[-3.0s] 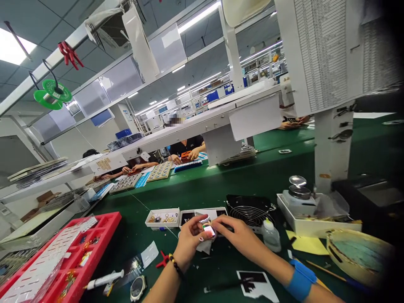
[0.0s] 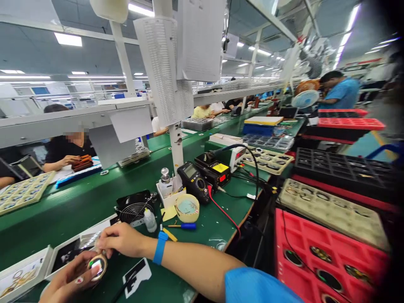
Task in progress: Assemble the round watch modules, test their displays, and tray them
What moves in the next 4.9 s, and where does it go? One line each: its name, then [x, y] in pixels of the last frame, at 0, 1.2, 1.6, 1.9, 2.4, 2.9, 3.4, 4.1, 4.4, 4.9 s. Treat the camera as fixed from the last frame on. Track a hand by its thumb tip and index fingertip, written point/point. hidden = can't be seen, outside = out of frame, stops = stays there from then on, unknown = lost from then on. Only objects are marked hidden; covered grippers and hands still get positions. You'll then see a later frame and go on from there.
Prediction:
round gold-rimmed watch module: [97, 267] [84, 260] [103, 281] [92, 276] [73, 253] [71, 249] [67, 247] [88, 247] [90, 247] [87, 252]
right hand: [81, 256]/[98, 252] [82, 259]/[84, 257] [92, 245]/[100, 249] [86, 247]/[100, 254] [83, 264]/[74, 263] [91, 268]/[72, 257] [88, 276]/[74, 244] [90, 241]/[90, 243] [91, 234]/[91, 244] [89, 238]/[90, 245]

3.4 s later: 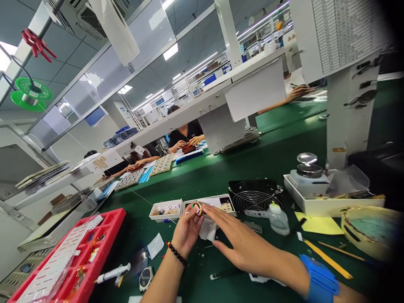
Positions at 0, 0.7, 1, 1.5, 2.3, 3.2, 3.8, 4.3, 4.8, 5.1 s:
round gold-rimmed watch module: [197, 208] [211, 216] [213, 217] [212, 219] [213, 218] [214, 219] [214, 219] [209, 215] [210, 216] [209, 219]
left hand: [198, 209]/[196, 205] [218, 223]/[211, 207] [217, 224]/[213, 207] [215, 226]/[214, 207] [214, 226]/[213, 206] [215, 227]/[213, 208] [217, 228]/[214, 208] [217, 224]/[208, 206] [219, 224]/[208, 206] [217, 225]/[208, 209]
right hand: [214, 238]/[201, 209] [213, 212]/[211, 213] [215, 207]/[212, 214] [215, 209]/[214, 215] [215, 208]/[207, 211] [214, 207]/[205, 211] [213, 208]/[206, 212] [214, 210]/[203, 211] [214, 213]/[205, 213] [215, 215]/[207, 216]

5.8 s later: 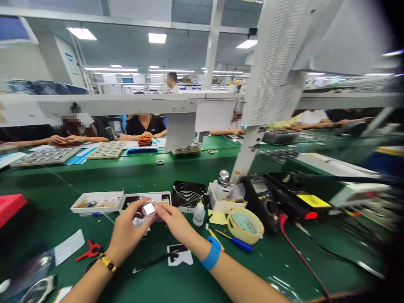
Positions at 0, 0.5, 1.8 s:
round gold-rimmed watch module: [149, 209] [153, 210] [155, 215]
left hand: [153, 215]/[148, 201] [153, 208]/[151, 220] [156, 216]/[154, 224]
right hand: [154, 206]/[148, 210] [155, 205]/[151, 210] [157, 204]/[148, 222]

